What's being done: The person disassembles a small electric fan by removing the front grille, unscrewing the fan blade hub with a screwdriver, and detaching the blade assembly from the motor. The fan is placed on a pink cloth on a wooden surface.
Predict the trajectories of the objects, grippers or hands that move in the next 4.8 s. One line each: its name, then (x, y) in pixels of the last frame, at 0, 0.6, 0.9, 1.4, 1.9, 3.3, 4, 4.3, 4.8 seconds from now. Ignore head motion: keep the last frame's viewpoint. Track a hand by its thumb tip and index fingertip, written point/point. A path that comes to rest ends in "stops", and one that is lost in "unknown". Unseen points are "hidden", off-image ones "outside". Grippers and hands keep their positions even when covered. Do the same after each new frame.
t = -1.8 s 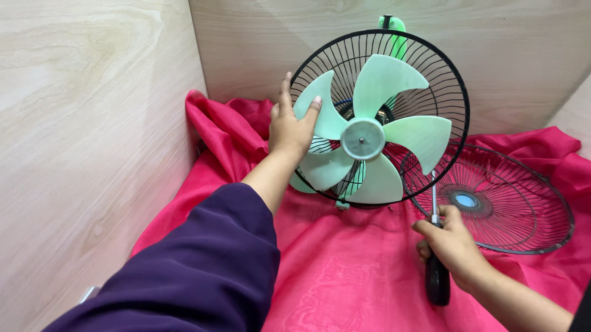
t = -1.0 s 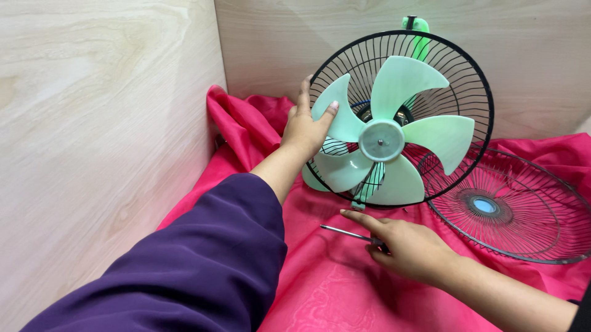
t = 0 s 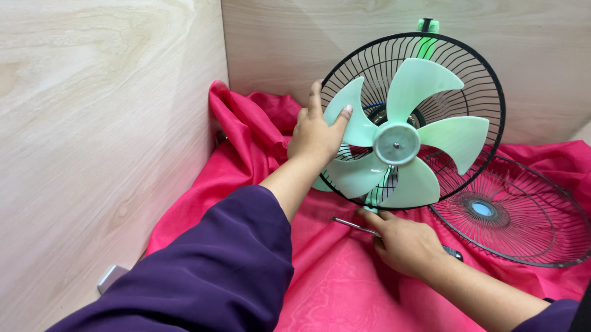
small green electric fan: (404, 133) (426, 139) (431, 139) (432, 141) (429, 142) stops
black-handled screwdriver: (392, 238) (425, 242) (430, 247) (453, 275) (464, 278) (438, 283) (406, 285) (412, 285) (403, 281)
small green plastic clip: (370, 209) (370, 209) (370, 209) (370, 209) (370, 209) (409, 216) (407, 219) stops
left hand: (349, 109)/(315, 80) (377, 137)/(343, 91) (406, 171)/(406, 116) (388, 194)/(424, 140) (391, 190)/(418, 140) (398, 207)/(402, 213) (397, 209)/(397, 219) (396, 208)/(399, 218) (399, 211)/(403, 219)
right hand: (378, 242)/(359, 209) (415, 249)/(391, 217) (418, 253)/(401, 219) (436, 267)/(428, 248) (456, 255)/(443, 257) (422, 278)/(414, 274) (403, 266)/(391, 268) (405, 260)/(393, 262) (402, 268)/(392, 256)

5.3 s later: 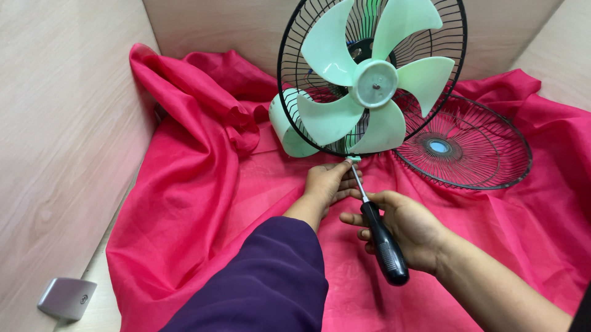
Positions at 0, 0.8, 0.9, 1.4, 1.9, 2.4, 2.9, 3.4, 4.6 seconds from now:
black-handled screwdriver: (377, 224) (359, 227) (356, 227) (371, 228) (378, 227) (368, 229) (368, 224) (378, 224) (380, 225)
right hand: (372, 196)/(355, 200) (361, 205)/(356, 189) (355, 205)/(354, 191) (365, 206)/(360, 193) (355, 209)/(362, 190) (357, 214)/(354, 211) (363, 199)/(349, 198) (350, 202)/(357, 200) (361, 194)/(360, 199)

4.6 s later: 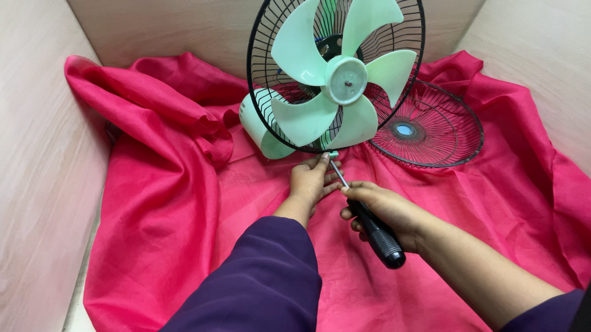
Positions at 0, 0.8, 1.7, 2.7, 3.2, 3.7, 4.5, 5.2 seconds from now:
right hand: (344, 190)/(342, 193) (344, 197)/(347, 204) (370, 194)/(348, 195) (364, 196)/(351, 195) (366, 194)/(355, 197) (360, 211)/(360, 193) (365, 196)/(360, 197) (366, 192)/(358, 196)

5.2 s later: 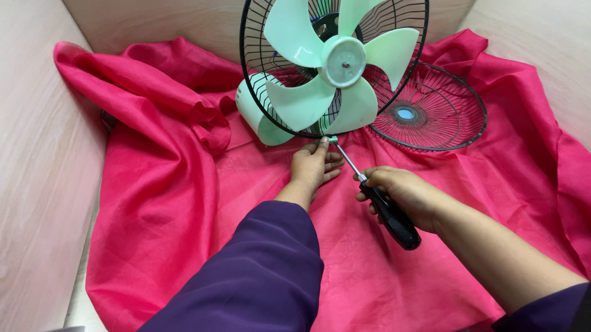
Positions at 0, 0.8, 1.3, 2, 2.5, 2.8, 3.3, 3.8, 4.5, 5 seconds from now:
black-handled screwdriver: (375, 197) (372, 198) (368, 201) (378, 197) (383, 195) (381, 198) (378, 200) (372, 205) (372, 205) (366, 208)
right hand: (368, 178)/(359, 182) (355, 174)/(351, 185) (359, 195)/(360, 183) (371, 173)/(360, 183) (364, 193)/(364, 190) (370, 186)/(360, 187) (359, 201)/(362, 194) (370, 192)/(349, 186) (367, 190)/(355, 192) (367, 203)/(359, 195)

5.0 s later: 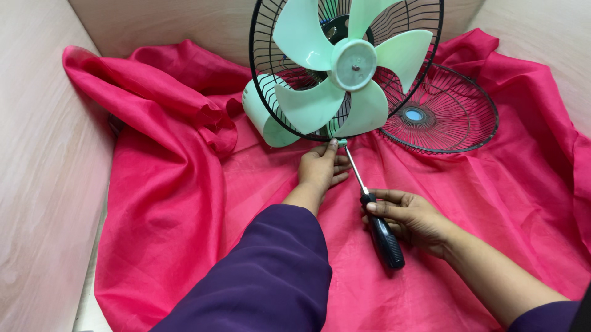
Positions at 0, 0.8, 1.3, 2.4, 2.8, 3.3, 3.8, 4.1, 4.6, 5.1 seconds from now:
black-handled screwdriver: (373, 209) (380, 204) (377, 205) (376, 204) (376, 201) (394, 181) (385, 168) (373, 170) (370, 171) (376, 165)
small green plastic clip: (342, 142) (340, 141) (340, 141) (335, 145) (334, 144) (331, 144) (332, 168) hidden hidden hidden
left hand: (335, 141)/(342, 146) (333, 140)/(340, 145) (333, 140)/(340, 145) (327, 144)/(333, 147) (327, 145)/(334, 145) (324, 143)/(330, 145) (335, 172)/(328, 165) (312, 180)/(318, 179) (311, 187)/(316, 173) (312, 187)/(313, 171)
right hand: (373, 205)/(365, 197) (387, 191)/(371, 194) (376, 196)/(366, 198) (360, 197)/(357, 196) (356, 203)/(363, 189) (383, 188)/(388, 168) (374, 176)/(373, 142) (375, 184)/(361, 171) (360, 193)/(352, 173) (357, 201)/(345, 172)

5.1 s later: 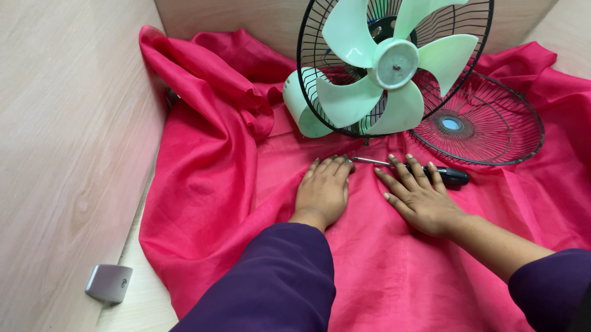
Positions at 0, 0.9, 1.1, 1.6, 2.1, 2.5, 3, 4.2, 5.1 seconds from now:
small green electric fan: (393, 61) (393, 61) (393, 61) (393, 61) (393, 61) (393, 61) (392, 55) (400, 80) (387, 88)
small green plastic clip: hidden hidden hidden hidden hidden (380, 143) (427, 124) hidden (450, 141)
left hand: (346, 179)/(349, 163) (343, 174)/(344, 159) (343, 175)/(343, 158) (343, 173)/(344, 159) (347, 165)/(353, 148) (381, 150)/(387, 134) (384, 139)/(385, 117) (396, 109)/(396, 49) (376, 100)/(280, 49)
right hand: (389, 200)/(380, 170) (384, 195)/(377, 166) (384, 194)/(376, 164) (383, 194)/(379, 164) (377, 191)/(384, 166) (385, 156)/(381, 129) (418, 135)/(419, 118) (446, 84)/(489, 47) (441, 99)/(477, 67)

